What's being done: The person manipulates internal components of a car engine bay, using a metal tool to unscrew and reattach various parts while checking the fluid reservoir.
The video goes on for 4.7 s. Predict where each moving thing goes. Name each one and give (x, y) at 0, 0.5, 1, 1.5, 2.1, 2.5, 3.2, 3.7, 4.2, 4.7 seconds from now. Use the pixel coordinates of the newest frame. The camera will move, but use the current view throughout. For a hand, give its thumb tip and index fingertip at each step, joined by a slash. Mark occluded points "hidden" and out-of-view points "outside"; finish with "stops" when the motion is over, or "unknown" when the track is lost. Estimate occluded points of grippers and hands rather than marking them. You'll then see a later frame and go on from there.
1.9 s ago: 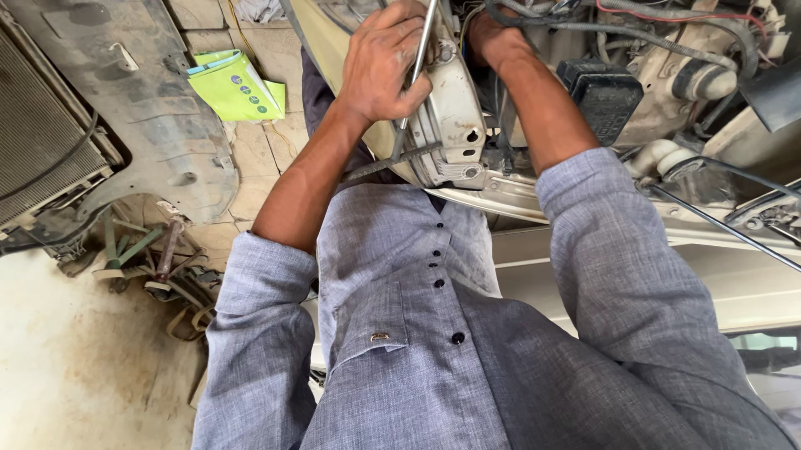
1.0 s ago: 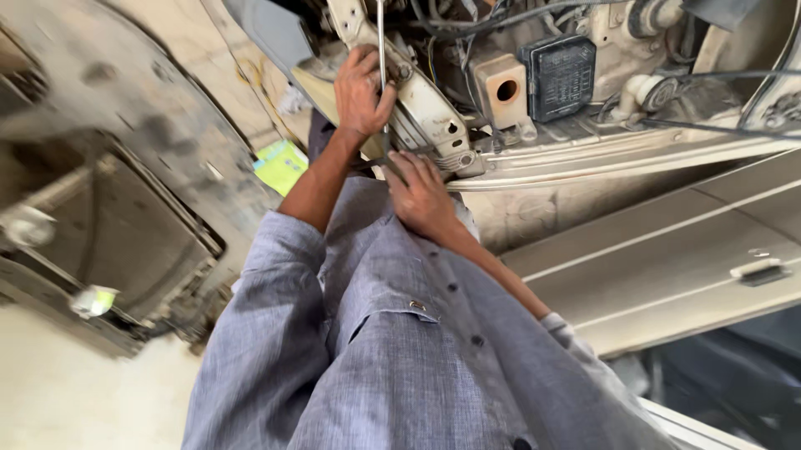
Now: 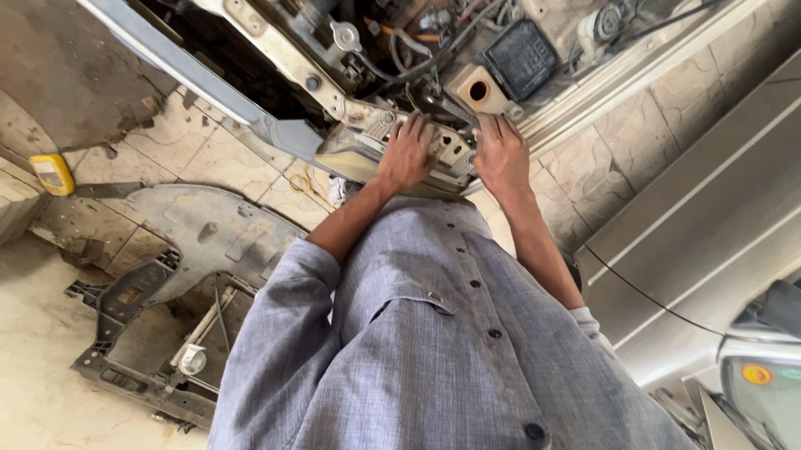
metal T-handle socket wrench: (461, 119) (455, 101) (457, 90) (452, 75) (465, 95) (457, 100) (455, 93) (466, 90) (459, 69) (457, 72)
left hand: (438, 158)/(435, 127) (433, 177)/(438, 124) stops
right hand: (481, 133)/(481, 122) (464, 110)/(467, 103) (459, 106)/(467, 90) (477, 105)/(448, 79) (467, 69)/(480, 33) (476, 95)/(482, 71) (469, 83)/(471, 65) (484, 88)/(480, 77) (468, 86)/(455, 68) (464, 78)/(468, 52)

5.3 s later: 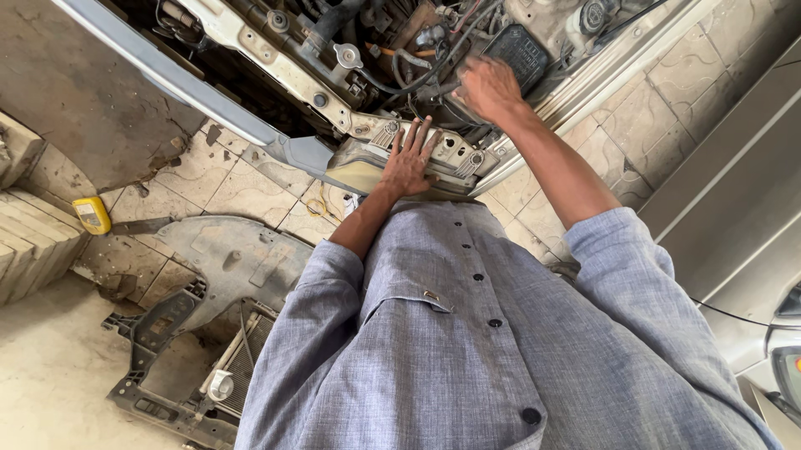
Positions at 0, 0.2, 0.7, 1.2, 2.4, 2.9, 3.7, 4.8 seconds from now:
metal T-handle socket wrench: (452, 89) (453, 79) (456, 89) (455, 75) (457, 77) (458, 84) (454, 65) (461, 89)
right hand: (467, 86)/(465, 72) (457, 87)/(452, 56) (468, 84)/(455, 65) (473, 89)/(451, 78) (469, 82)/(454, 53) (473, 79)/(467, 61) (472, 80)/(452, 58) (477, 93)/(463, 76)

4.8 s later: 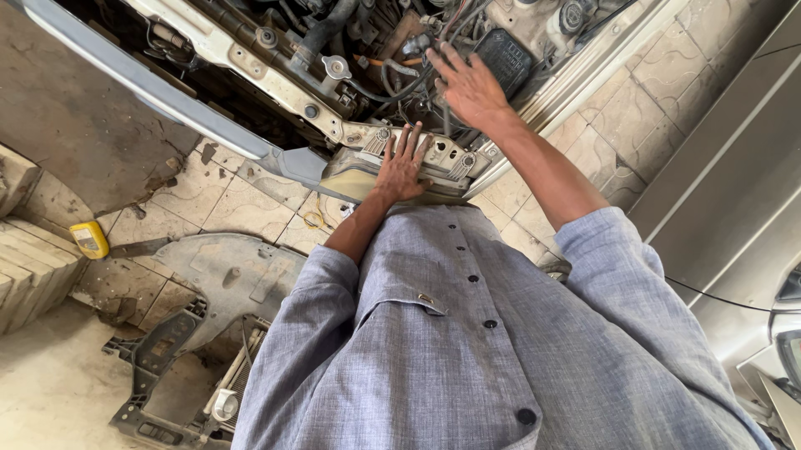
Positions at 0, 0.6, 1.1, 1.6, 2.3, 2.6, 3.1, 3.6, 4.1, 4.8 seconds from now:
metal T-handle socket wrench: (444, 98) (440, 83) (438, 90) (434, 97) (447, 96) (438, 81) (436, 79) (444, 96) (434, 71) (452, 93)
right hand: (460, 100)/(445, 85) (463, 103)/(436, 81) (455, 110)/(441, 95) (449, 101)/(446, 91) (459, 90)/(449, 65) (463, 106)/(436, 82) (462, 87)/(434, 51) (460, 88)/(459, 87) (464, 93)/(448, 86) (448, 91)/(462, 93)

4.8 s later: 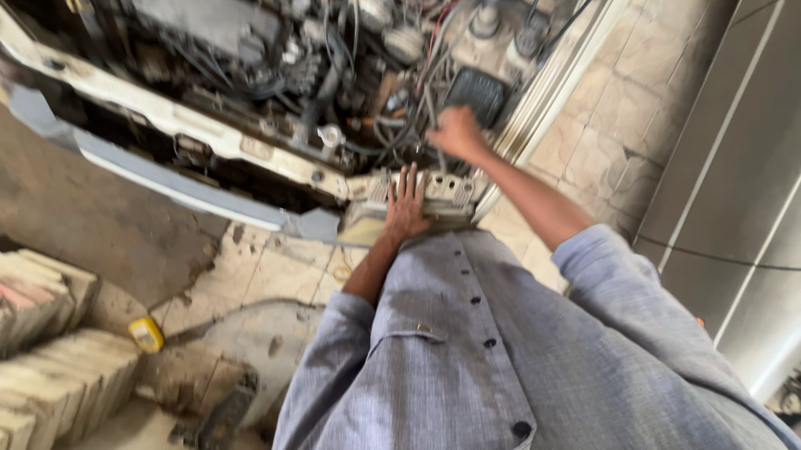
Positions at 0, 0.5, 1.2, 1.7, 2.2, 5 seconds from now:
metal T-handle socket wrench: (434, 132) (480, 141) (486, 198) (510, 196) (549, 238) (589, 285)
left hand: (436, 219)/(424, 171) (437, 222)/(424, 171) (409, 194)/(405, 187) (432, 171)/(435, 170) (551, 48)/(556, 33) (568, 1)/(563, 5)
right hand: (430, 133)/(443, 131) (500, 136)/(509, 151) (532, 202)/(538, 192) (566, 193)/(563, 194) (601, 244)/(599, 251) (597, 270)/(599, 280)

